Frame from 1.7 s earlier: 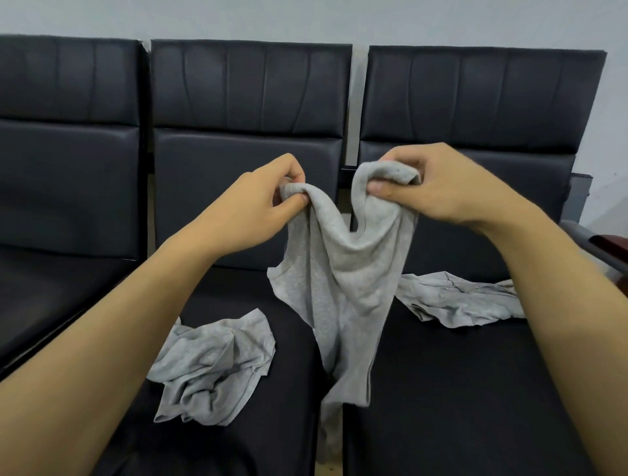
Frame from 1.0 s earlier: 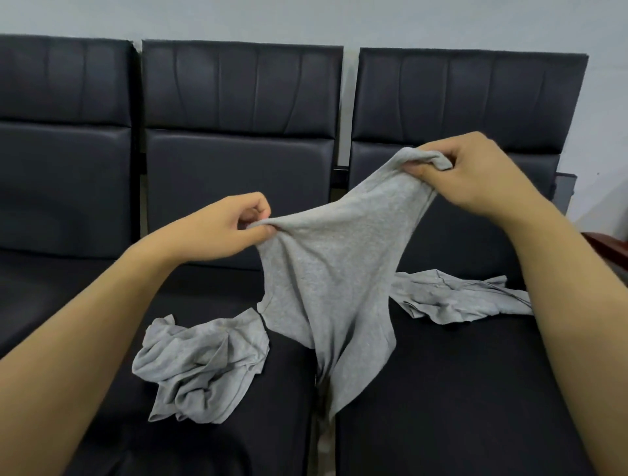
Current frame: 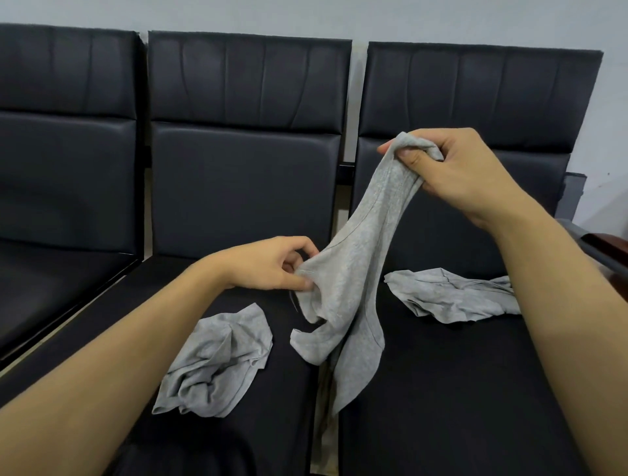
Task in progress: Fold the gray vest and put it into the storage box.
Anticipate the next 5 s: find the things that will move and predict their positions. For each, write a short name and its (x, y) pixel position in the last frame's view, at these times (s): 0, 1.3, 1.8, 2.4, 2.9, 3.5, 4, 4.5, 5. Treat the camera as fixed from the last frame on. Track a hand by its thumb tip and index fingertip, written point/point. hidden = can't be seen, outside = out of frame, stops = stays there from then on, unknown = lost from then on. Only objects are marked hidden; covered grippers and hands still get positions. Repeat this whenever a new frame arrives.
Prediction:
gray vest: (351, 275) (338, 277) (333, 284) (334, 288) (331, 290) (364, 255) (388, 256) (387, 257) (377, 264)
left hand: (313, 286)/(319, 269) (291, 158)/(310, 167) (316, 182)/(341, 167) (342, 184)/(347, 150) (326, 170)/(341, 142) (367, 285)/(345, 248) (368, 304)/(353, 268) (369, 295)/(351, 279) (348, 303)/(339, 303)
right hand: (401, 148)/(382, 149) (409, 148)/(387, 156) (354, 180)/(356, 183) (341, 171)/(352, 171) (335, 215)/(332, 199) (397, 112)/(403, 135) (441, 114)/(445, 132) (437, 119)/(439, 132) (432, 119)/(435, 136)

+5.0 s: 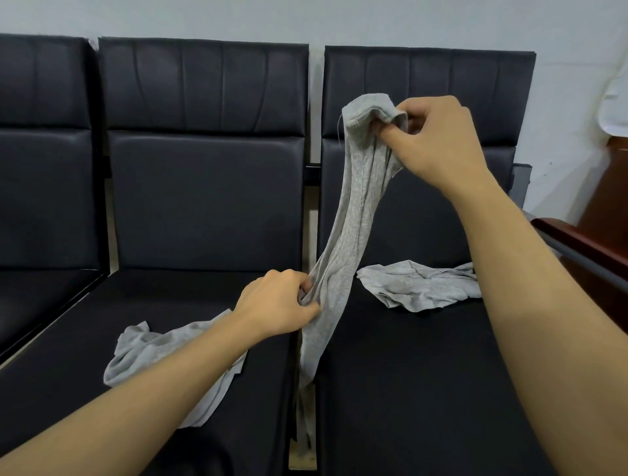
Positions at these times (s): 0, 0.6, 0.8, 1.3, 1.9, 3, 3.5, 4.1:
gray vest: (341, 260) (312, 251) (314, 241) (297, 186) (291, 290) (280, 225) (269, 195) (248, 207)
left hand: (317, 300)/(308, 301) (258, 262)/(252, 266) (245, 230)/(243, 230) (208, 131)/(220, 152) (237, 214)/(238, 231) (192, 110)/(196, 127) (170, 85)/(153, 67) (190, 123)/(192, 118)
right hand: (379, 120)/(384, 135) (419, 96)/(424, 117) (433, 87)/(433, 101) (457, 71)/(455, 88) (371, 229)/(391, 237) (331, 147)/(331, 159) (336, 74)/(347, 78) (295, 98)/(302, 98)

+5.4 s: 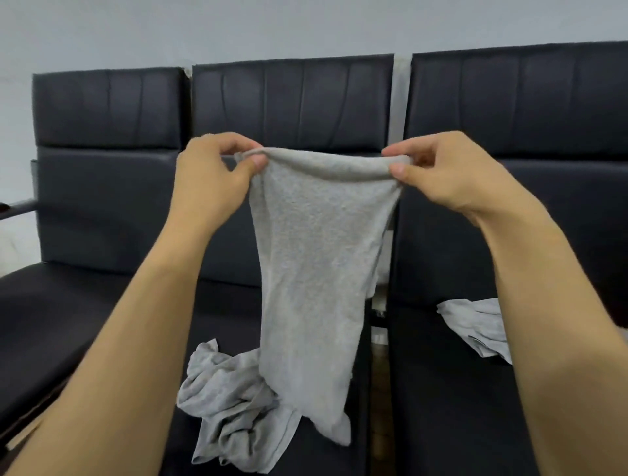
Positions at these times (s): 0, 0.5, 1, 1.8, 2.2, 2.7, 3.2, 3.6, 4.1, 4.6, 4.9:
gray vest: (314, 270) (338, 230) outside (328, 380) (329, 399) (324, 393) (327, 378) (341, 352) (343, 352) (341, 368) (343, 380)
left hand: (263, 153)/(267, 151) (250, 145)/(251, 150) (207, 453)/(211, 447) (291, 320)/(291, 322) (318, 363)/(318, 360) (285, 462)/(284, 434) (283, 389)/(278, 389) (298, 327)/(300, 325) (311, 344)/(306, 326) (297, 356)/(301, 341) (293, 355)/(300, 347)
right hand: (391, 167)/(382, 156) (417, 128)/(410, 130) outside (372, 318)/(370, 318) (355, 345)/(347, 348) (355, 468)/(345, 421) (367, 384)/(365, 387) (372, 329)/(366, 333) (355, 346)/(367, 337) (367, 367)/(370, 341) (370, 389)/(371, 355)

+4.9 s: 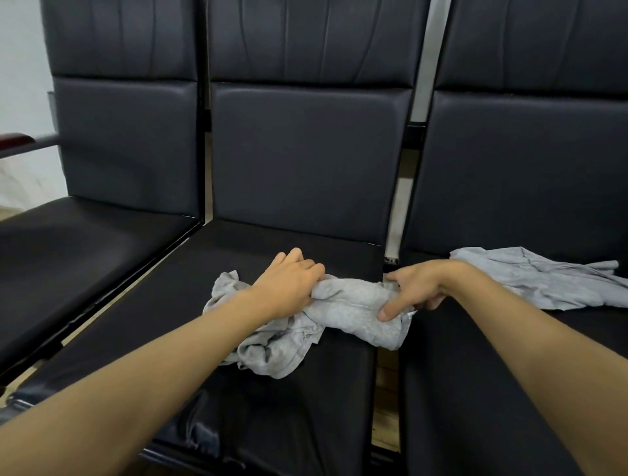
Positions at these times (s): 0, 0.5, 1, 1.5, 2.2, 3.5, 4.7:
gray vest: (355, 309) (359, 308) (325, 270) (78, 381) outside outside hidden
gray vest: (275, 343) (275, 343) (275, 343) (275, 343) (275, 343) (275, 343) (279, 327)
left hand: (309, 286)/(316, 279) (316, 298)/(320, 288) (274, 270)/(275, 254) (48, 393)/(36, 367) outside (66, 443)/(103, 420) (266, 344)/(254, 324)
right hand: (380, 318)/(381, 292) (377, 310)/(377, 303) (343, 273)/(360, 258) (150, 373)/(161, 340) outside outside (343, 344)/(347, 334)

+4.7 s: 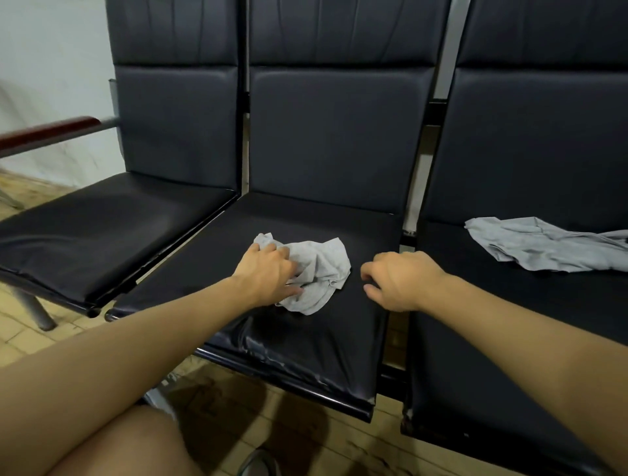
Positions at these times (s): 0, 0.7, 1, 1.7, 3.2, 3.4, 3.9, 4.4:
gray vest: (309, 273) (344, 182) (352, 168) (316, 180) (334, 149) (325, 126) (331, 244) (330, 239)
left hand: (299, 285)/(289, 271) (324, 18)/(320, 29) (275, 22)/(275, 29) (274, 47)/(276, 49) (283, 53)/(309, 21) (272, 20)/outside (306, 212)/(315, 211) (314, 247)/(317, 245)
right hand: (363, 282)/(366, 278) (356, 110)/(363, 115) (396, 107)/(390, 113) (388, 67)/(383, 73) (419, 42)/(402, 50) (421, 14)/(401, 21) (332, 220)/(333, 215) (325, 212)/(328, 220)

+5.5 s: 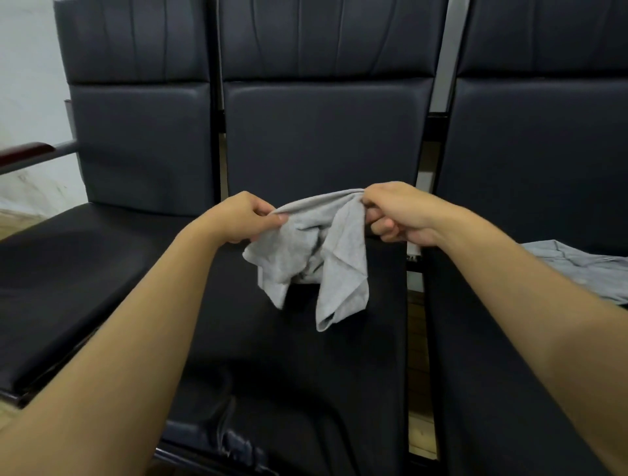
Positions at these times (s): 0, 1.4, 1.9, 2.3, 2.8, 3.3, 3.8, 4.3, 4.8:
gray vest: (316, 250) (342, 237) (341, 260) (349, 260) (375, 236) (375, 219) (353, 205) (371, 209) (374, 231)
left hand: (287, 217)/(283, 230) (317, 239)/(312, 229) (311, 203)/(299, 204) (345, 176)/(332, 162) (363, 218)/(346, 186) (310, 142)/(303, 164) (288, 69)/(291, 92) (338, 60)/(338, 92) (353, 49)/(372, 91)
right hand: (365, 204)/(365, 207) (369, 158)/(359, 175) (360, 194)/(361, 192) (332, 195)/(336, 196) (396, 100)/(397, 99) (412, 105)/(418, 95) (424, 72)/(427, 87) (412, 55)/(423, 81) (359, 81)/(355, 73)

